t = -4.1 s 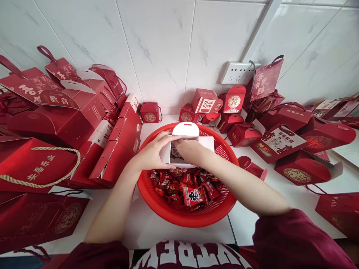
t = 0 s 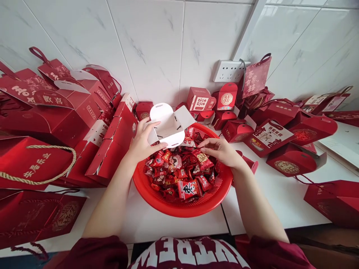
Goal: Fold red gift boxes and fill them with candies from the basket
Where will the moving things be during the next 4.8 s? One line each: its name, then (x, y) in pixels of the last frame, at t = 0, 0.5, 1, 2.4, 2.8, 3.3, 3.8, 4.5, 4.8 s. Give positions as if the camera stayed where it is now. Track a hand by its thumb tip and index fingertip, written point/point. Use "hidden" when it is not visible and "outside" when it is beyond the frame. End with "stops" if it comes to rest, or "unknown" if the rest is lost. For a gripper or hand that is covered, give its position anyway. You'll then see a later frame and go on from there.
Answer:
red and gold candy packet: (203, 159) (186, 156) (177, 145) (183, 159) (184, 162) (164, 159) (177, 155) (186, 153) (185, 153)
left hand: (166, 146)/(161, 124) (171, 151)/(175, 146) (173, 144)/(173, 142) (180, 164)/(187, 152) (181, 167)/(187, 157) (170, 152)/(185, 147) (172, 147)/(185, 153) (176, 152)/(182, 156) (175, 150)/(174, 158)
right hand: (201, 151)/(198, 148) (190, 146)/(192, 145) (181, 166)/(185, 138) (194, 162)/(194, 157) (194, 164)/(194, 158) (193, 159)/(191, 147) (190, 158)/(195, 160) (196, 148)/(203, 154) (196, 148)/(204, 154)

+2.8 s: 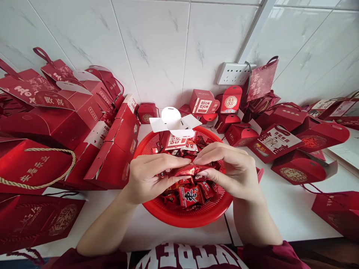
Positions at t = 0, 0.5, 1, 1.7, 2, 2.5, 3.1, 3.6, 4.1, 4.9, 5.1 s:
red and gold candy packet: (188, 170) (167, 167) (180, 161) (190, 160) (189, 160) (189, 155) (185, 160) (186, 160) (188, 160) (184, 170) (184, 171)
left hand: (184, 175)/(192, 165) (174, 159)/(190, 154) (176, 153)/(189, 160) (179, 158)/(185, 162) (179, 157)/(177, 165) (186, 155)/(193, 151) (177, 150)/(187, 137) (180, 159)/(186, 141) (183, 167)/(184, 158) (183, 158)/(195, 151) (184, 159)/(196, 151)
right hand: (199, 173)/(199, 168) (198, 168)/(197, 156) (195, 166)/(199, 168) (201, 156)/(208, 162) (202, 155)/(209, 162) (205, 157)/(202, 161) (198, 165)/(187, 153) (198, 165)/(192, 151) (201, 167)/(201, 154) (183, 205)/(159, 195) (183, 207)/(159, 195)

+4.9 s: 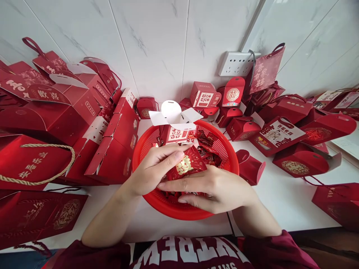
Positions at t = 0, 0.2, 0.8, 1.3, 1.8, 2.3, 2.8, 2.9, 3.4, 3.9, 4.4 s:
small red gift box with white label: (177, 129) (177, 129) (177, 129) (180, 129) (176, 140) (176, 144) (178, 148) (175, 147) (168, 116) (178, 125) (173, 125)
red and gold candy packet: (185, 164) (185, 165) (191, 157) (213, 155) (203, 143) hidden hidden hidden hidden hidden hidden
left hand: (184, 152)/(196, 144) (184, 153)/(197, 144) (191, 160)/(198, 138) (174, 123)/(174, 119) (171, 153)/(171, 152) (172, 156)/(173, 156) (174, 158)/(175, 157) (169, 153)/(172, 153) (160, 126)/(161, 124) (171, 133)/(171, 131) (169, 133)/(169, 130)
right hand: (184, 199)/(159, 189) (184, 201)/(160, 189) (198, 170)/(194, 151) (222, 157)/(217, 149) (207, 144)/(206, 141) unknown

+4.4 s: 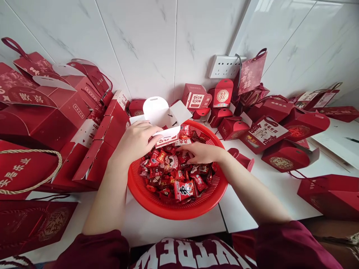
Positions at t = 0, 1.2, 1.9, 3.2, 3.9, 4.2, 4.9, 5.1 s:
small red wrapped candy: hidden (201, 156) (201, 149) (206, 133) (201, 134) (197, 135) hidden hidden
left hand: (161, 135)/(161, 132) (164, 140)/(165, 139) (165, 139)/(165, 139) (187, 172)/(183, 165) (186, 165)/(192, 159) (184, 164)/(182, 167) (171, 129)/(164, 134) (175, 125)/(168, 130)
right hand: (188, 163)/(176, 152) (201, 166)/(196, 153) (200, 148)/(195, 147) (200, 139)/(202, 136) (198, 138)/(198, 137) (199, 133)/(194, 133) (184, 164)/(182, 165) (185, 164)/(182, 164)

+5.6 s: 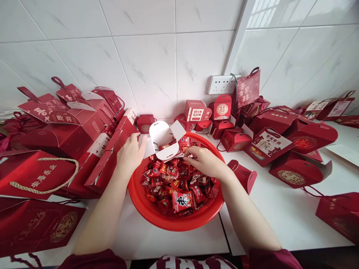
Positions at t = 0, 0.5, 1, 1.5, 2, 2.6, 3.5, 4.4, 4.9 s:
small red gift box with white label: (164, 142) (169, 143) (164, 144) (171, 156) (170, 155) (168, 157) (168, 158) (155, 153) (148, 127)
left hand: (145, 137)/(142, 135) (142, 144)/(142, 128) (157, 151)/(160, 140) (167, 163)/(166, 167) (169, 161)/(167, 153) (169, 162)/(166, 141) (168, 165)/(171, 150) (144, 139)/(148, 132) unknown
right hand: (186, 158)/(185, 163) (187, 157)/(185, 151) (185, 162)/(176, 153) (181, 161)/(177, 148) (180, 161)/(172, 156) (180, 164)/(173, 160) (183, 165)/(176, 150) (185, 162)/(177, 149) (184, 168)/(177, 159)

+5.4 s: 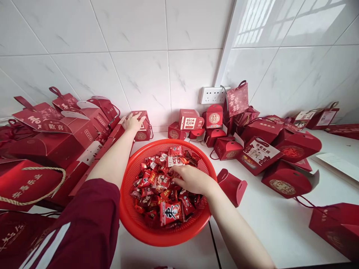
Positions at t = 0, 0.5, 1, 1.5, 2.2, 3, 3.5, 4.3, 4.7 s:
small red gift box with cord handle: (232, 187) (232, 187) (232, 187) (232, 187) (232, 187) (232, 187) (232, 187) (200, 144) (173, 171)
left hand: (145, 117)/(139, 114) (146, 117)/(139, 113) (146, 119)/(139, 114) (147, 119)/(139, 114) (146, 120)/(139, 113) (149, 126)/(139, 112) (172, 127)/(172, 117) (161, 186)/(176, 185) (167, 181)/(156, 181)
right hand: (174, 180)/(169, 175) (175, 180)/(171, 178) (175, 182)/(172, 180) (175, 183)/(173, 181) (176, 183)/(173, 181) (178, 185)/(172, 179) (237, 172)/(223, 173) (223, 147)/(225, 145) (181, 158)/(178, 157)

